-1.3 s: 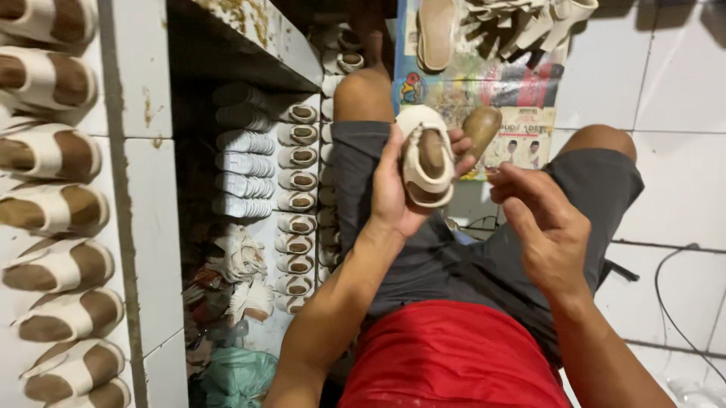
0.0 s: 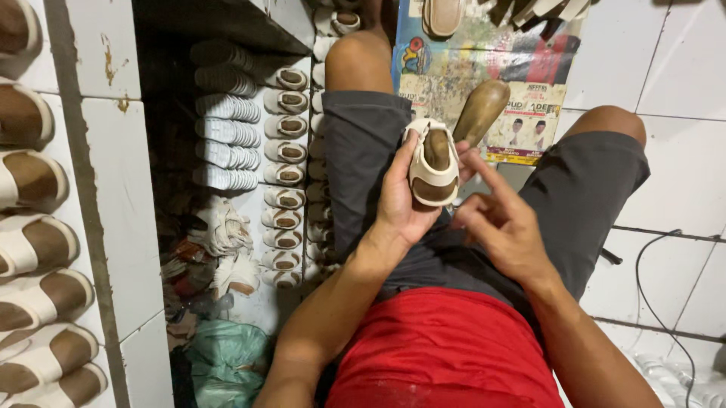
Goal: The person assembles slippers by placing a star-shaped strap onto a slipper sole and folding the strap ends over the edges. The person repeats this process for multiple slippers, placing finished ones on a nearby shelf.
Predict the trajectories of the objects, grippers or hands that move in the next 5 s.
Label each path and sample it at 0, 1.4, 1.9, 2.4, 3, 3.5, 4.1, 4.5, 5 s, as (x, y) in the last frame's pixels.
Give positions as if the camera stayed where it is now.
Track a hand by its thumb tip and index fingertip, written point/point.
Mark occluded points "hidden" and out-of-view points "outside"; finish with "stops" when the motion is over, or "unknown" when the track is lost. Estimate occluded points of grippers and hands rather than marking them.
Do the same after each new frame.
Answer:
white strapped sandal on a last: (432, 162) (490, 302) (483, 219) (229, 239) outside outside hidden hidden hidden
tan sole with white rim: (444, 15) (444, 15) (444, 15) (444, 15) (444, 15) (444, 15) (444, 15) outside (394, 33)
left hand: (408, 136)/(447, 130) (482, 322)/(478, 278) (482, 279)/(444, 196) (241, 292)/(190, 233) outside outside (455, 63)/(445, 47) outside (391, 25)/(415, 15)
right hand: (465, 213)/(473, 159) (495, 316)/(498, 278) (509, 220)/(512, 201) (441, 142)/(432, 133) (489, 96)/(484, 97) (487, 105)/(493, 94) (458, 139)/(491, 95) (451, 147)/(483, 98) (480, 123)/(495, 94)

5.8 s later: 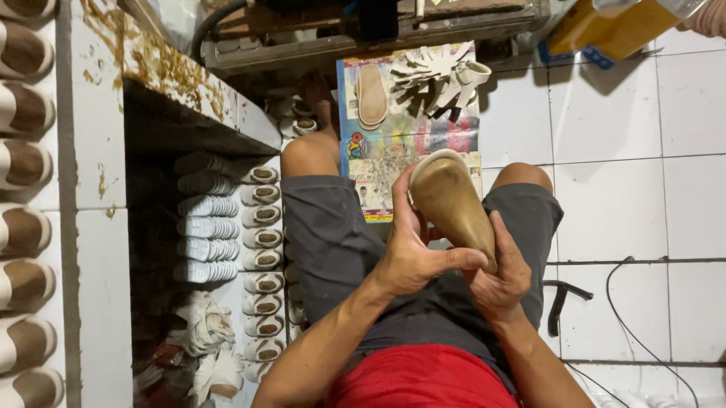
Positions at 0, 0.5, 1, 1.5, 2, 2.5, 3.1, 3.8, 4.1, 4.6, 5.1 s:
brown shoe last: (453, 210) (435, 202) (362, 148) (399, 166) (388, 116) (428, 68) (462, 90) (387, 87) (411, 194) (430, 219) (425, 215)
tan sole with white rim: (436, 172) (423, 170) (359, 132) (407, 154) hidden hidden hidden hidden (396, 162) (414, 183) hidden
white star-shaped strap: (446, 83) (446, 83) (446, 83) (455, 87) (459, 118) (434, 155) (454, 148) (442, 241) (464, 208) (486, 229) (483, 221)
white star-shaped strap: (422, 68) (422, 68) (422, 68) (422, 68) (422, 68) (422, 68) (484, 95) (446, 74) stops
left hand: (477, 261)/(422, 158) (454, 255)/(409, 166) (375, 179)/(342, 129) (423, 217)/(401, 146) (385, 133)/(373, 105) (425, 67)/(416, 50) (466, 106)/(467, 71) (392, 106)/(368, 70) (432, 248)/(384, 159) (454, 275)/(409, 177) (445, 265)/(403, 173)
right hand: (461, 248)/(495, 215) (450, 242)/(470, 213) (479, 113)/(487, 76) (475, 110)/(483, 110) (439, 151)/(442, 146) (415, 193)/(415, 185) (424, 180)/(428, 176) (439, 244)/(455, 227) (430, 242)/(449, 206) (451, 252)/(474, 227) (446, 253)/(468, 226)

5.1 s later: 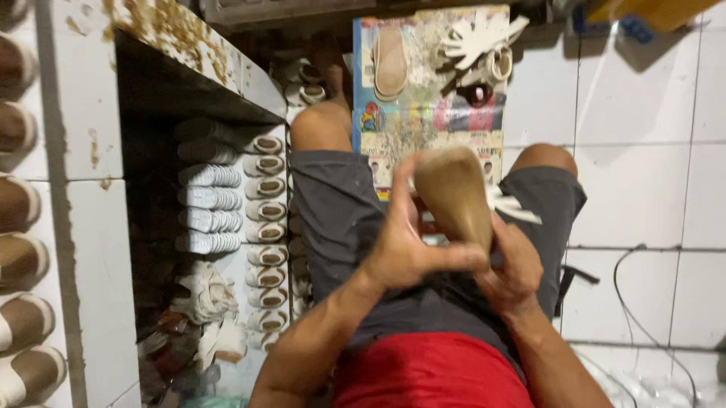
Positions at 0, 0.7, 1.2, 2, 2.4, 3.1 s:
brown shoe last: (455, 202) (401, 180) (430, 205) (430, 207) (432, 244) (431, 324)
white star-shaped strap: (508, 207) (427, 192) (434, 176) (439, 186) (445, 236) (436, 324)
left hand: (471, 256)/(427, 151) (423, 215)/(392, 164) (444, 235)/(417, 168) (458, 241)/(447, 188) (446, 298)/(435, 205) (446, 406)/(436, 281)
right hand: (466, 239)/(492, 212) (453, 253)/(462, 242) (443, 240)/(463, 238) (470, 232)/(475, 218) (466, 250)/(485, 226) (448, 339)/(461, 319)

